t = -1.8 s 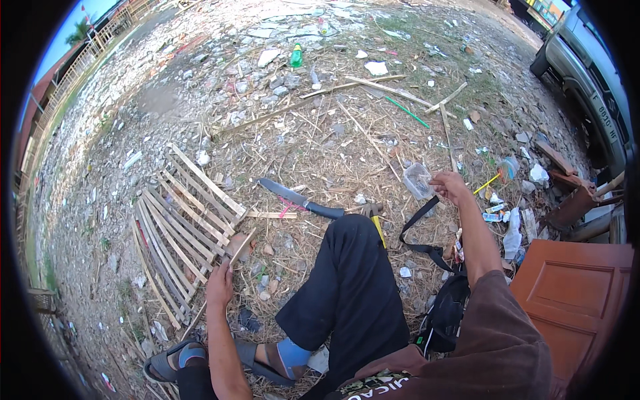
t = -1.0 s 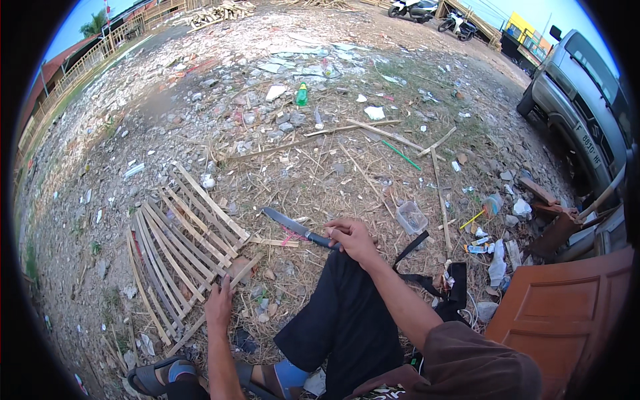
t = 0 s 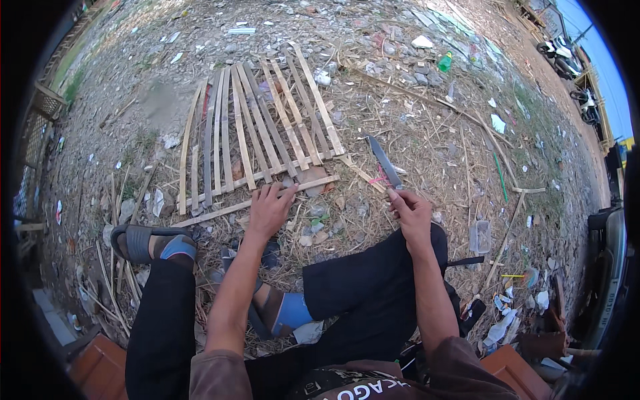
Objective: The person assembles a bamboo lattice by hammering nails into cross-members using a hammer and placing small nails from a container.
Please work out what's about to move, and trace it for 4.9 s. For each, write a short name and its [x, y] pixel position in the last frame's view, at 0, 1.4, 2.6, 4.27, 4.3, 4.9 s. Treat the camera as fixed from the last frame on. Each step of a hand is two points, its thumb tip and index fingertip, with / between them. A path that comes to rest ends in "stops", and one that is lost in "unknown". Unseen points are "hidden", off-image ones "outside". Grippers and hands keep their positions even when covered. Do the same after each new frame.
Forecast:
claw hammer with yellow and black handle: hidden hidden [441, 234] [443, 202] [423, 199] [361, 201]
left hand: [289, 199]/[296, 185] [282, 204]/[290, 189] [315, 174]/[314, 171] [316, 176]/[316, 173] [318, 177]/[317, 174] [320, 180]/[318, 177]
right hand: [390, 193]/[386, 193] [327, 173]/[327, 171] [454, 237]/[457, 231] [439, 232]/[436, 223] [420, 226]/[415, 219] [353, 215]/[354, 209]

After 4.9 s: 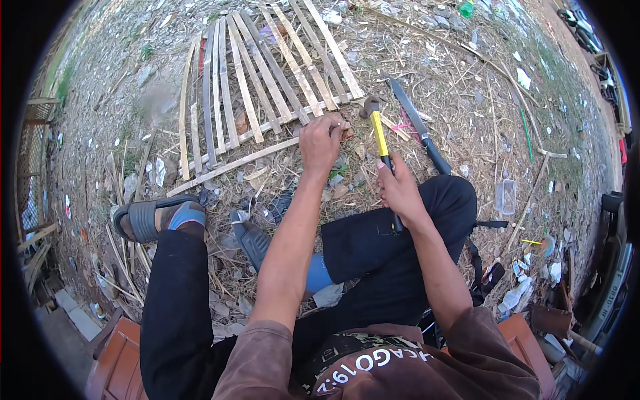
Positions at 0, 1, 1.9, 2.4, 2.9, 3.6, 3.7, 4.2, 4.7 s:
long bamboo strip: [258, 155] [254, 156] [254, 154] [252, 155] [254, 158] [236, 158] [239, 158] [243, 166] [248, 172]
claw hammer with yellow and black handle: [383, 150] [359, 152] [361, 150] [363, 144] [366, 151] [380, 154] [378, 156] [381, 155] [360, 149]
left hand: [340, 126]/[337, 123] [333, 124]/[328, 124] [333, 126]/[331, 126] [332, 124]/[328, 123] [308, 143]/[302, 130] [279, 140]/[292, 122] [280, 142]/[291, 124] [285, 143]/[291, 127] [292, 149]/[298, 130]
right hand: [378, 166]/[378, 159] [363, 176]/[365, 159] [367, 168]/[369, 149] [367, 168]/[370, 151] [369, 174]/[372, 158] [380, 174]/[383, 158] [377, 175]/[380, 160] [379, 174]/[381, 160] [362, 170]/[366, 153]

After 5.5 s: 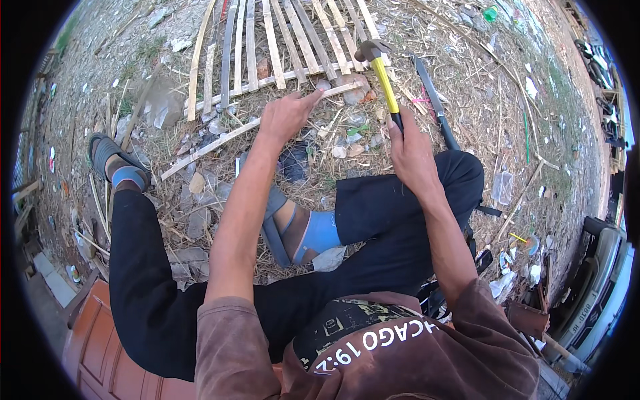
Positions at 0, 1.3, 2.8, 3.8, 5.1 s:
long bamboo strip: [258, 122] [264, 124] [282, 130] [279, 135] [274, 138]
claw hammer with yellow and black handle: [392, 104] [402, 126] [399, 133] stops
left hand: [313, 104]/[320, 90] [308, 103]/[315, 86] [316, 129]/[342, 123] [327, 134]/[337, 124] [333, 140]/[325, 129]
right hand: [392, 123]/[396, 110] [388, 137]/[390, 134] [375, 135]/[371, 133] [377, 136]/[371, 145] [369, 141]/[368, 146]

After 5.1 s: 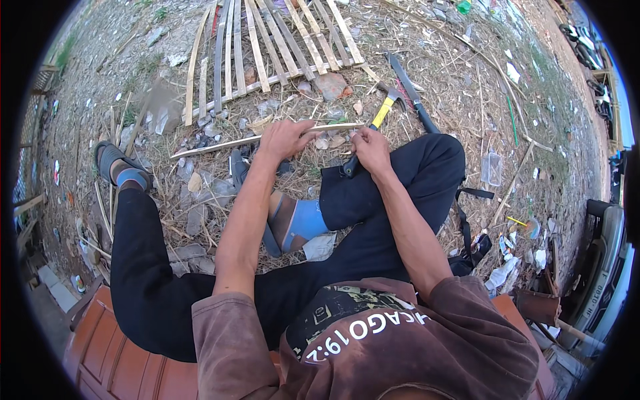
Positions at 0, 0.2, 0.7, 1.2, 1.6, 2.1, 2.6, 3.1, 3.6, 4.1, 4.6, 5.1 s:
long bamboo strip: [264, 138] [264, 135] [263, 99] [268, 82] stops
claw hammer with yellow and black handle: [377, 122] [377, 122] [376, 123] [389, 118] [411, 103] [404, 91] [414, 88] [390, 84] [384, 85] [383, 86] [397, 69] [389, 79]
left hand: [317, 135]/[310, 127] [315, 130]/[303, 123] [302, 89]/[299, 77] [307, 71]/[315, 61] [310, 74]/[318, 64] [314, 72]/[320, 65] stops
right hand: [351, 134]/[352, 140] [348, 129]/[349, 136] [349, 153]/[365, 144] [377, 145]/[391, 131] [407, 134]/[410, 121] [406, 109]/[397, 108] [407, 99]/[414, 97] [387, 98]/[393, 88] [383, 100]/[388, 89] [383, 99]/[389, 88] [392, 87]/[399, 74] [386, 94]/[391, 87]

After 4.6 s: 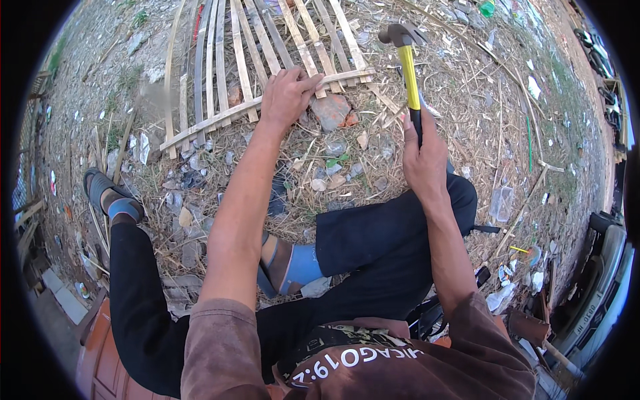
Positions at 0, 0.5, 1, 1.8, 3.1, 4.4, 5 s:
long bamboo strip: [262, 100] [260, 101] [257, 101] [253, 101] [234, 115] stops
claw hammer with yellow and black handle: [413, 98] [401, 106] [400, 108] [397, 111] [402, 116] [370, 150] [370, 146]
bamboo slat lattice panel: [252, 45] [252, 45] [252, 45] [246, 41] [237, 46] [237, 55] [237, 64]
left hand: [312, 86]/[317, 78] [314, 87]/[318, 77] [312, 105]/[315, 76] [278, 103]/[306, 76] [255, 116]/[285, 89] [293, 110]/[297, 91] [296, 104]/[298, 90]
right hand: [404, 122]/[415, 105] [396, 125]/[403, 114] [386, 125]/[390, 129] [382, 129]/[388, 132] [386, 128]/[391, 130] [368, 177]/[374, 163] [368, 171]/[377, 156]

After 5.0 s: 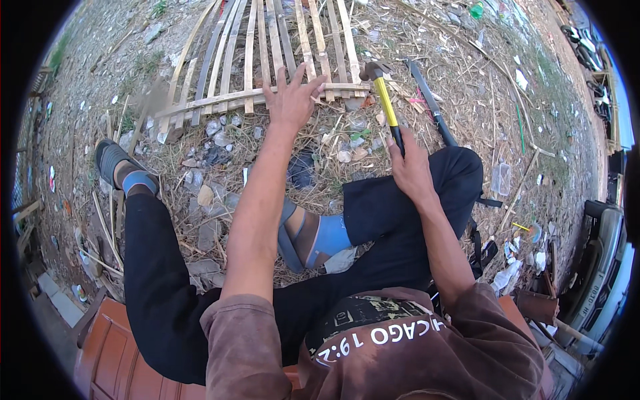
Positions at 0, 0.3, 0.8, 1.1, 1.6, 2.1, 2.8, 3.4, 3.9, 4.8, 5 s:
claw hammer with yellow and black handle: [392, 120] [394, 117] [398, 110] [382, 119] [415, 96] [389, 118] [418, 124] [426, 140] stops
right hand: [392, 140]/[398, 129] [395, 135]/[402, 126] [396, 133]/[404, 127] [385, 139]/[393, 134] [406, 123]/[415, 122] [393, 132]/[401, 131] [412, 145]/[416, 142] [413, 153]/[416, 159] unknown

